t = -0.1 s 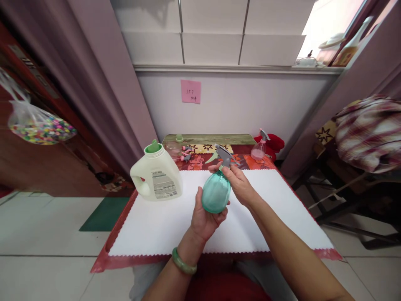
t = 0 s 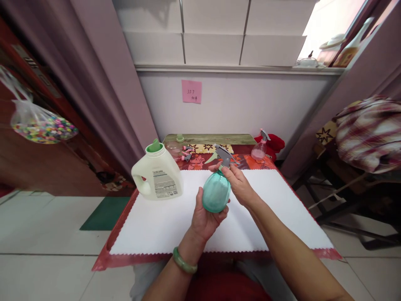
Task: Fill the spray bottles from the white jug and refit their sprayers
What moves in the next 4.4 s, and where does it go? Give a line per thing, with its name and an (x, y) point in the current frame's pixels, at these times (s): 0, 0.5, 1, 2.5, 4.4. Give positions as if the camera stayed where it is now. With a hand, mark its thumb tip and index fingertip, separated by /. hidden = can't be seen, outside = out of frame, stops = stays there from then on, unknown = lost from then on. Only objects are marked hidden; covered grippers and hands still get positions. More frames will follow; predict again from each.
teal spray bottle with grey sprayer: (217, 189) (211, 189) (215, 194) (248, 174) (267, 161)
left hand: (202, 186)/(221, 190) (197, 188)/(215, 190) (200, 189)/(223, 199) (222, 193)/(215, 186) (212, 183)/(209, 179)
right hand: (221, 165)/(212, 168) (221, 170)/(214, 165) (219, 170)/(210, 174) (239, 181)/(253, 171) unknown

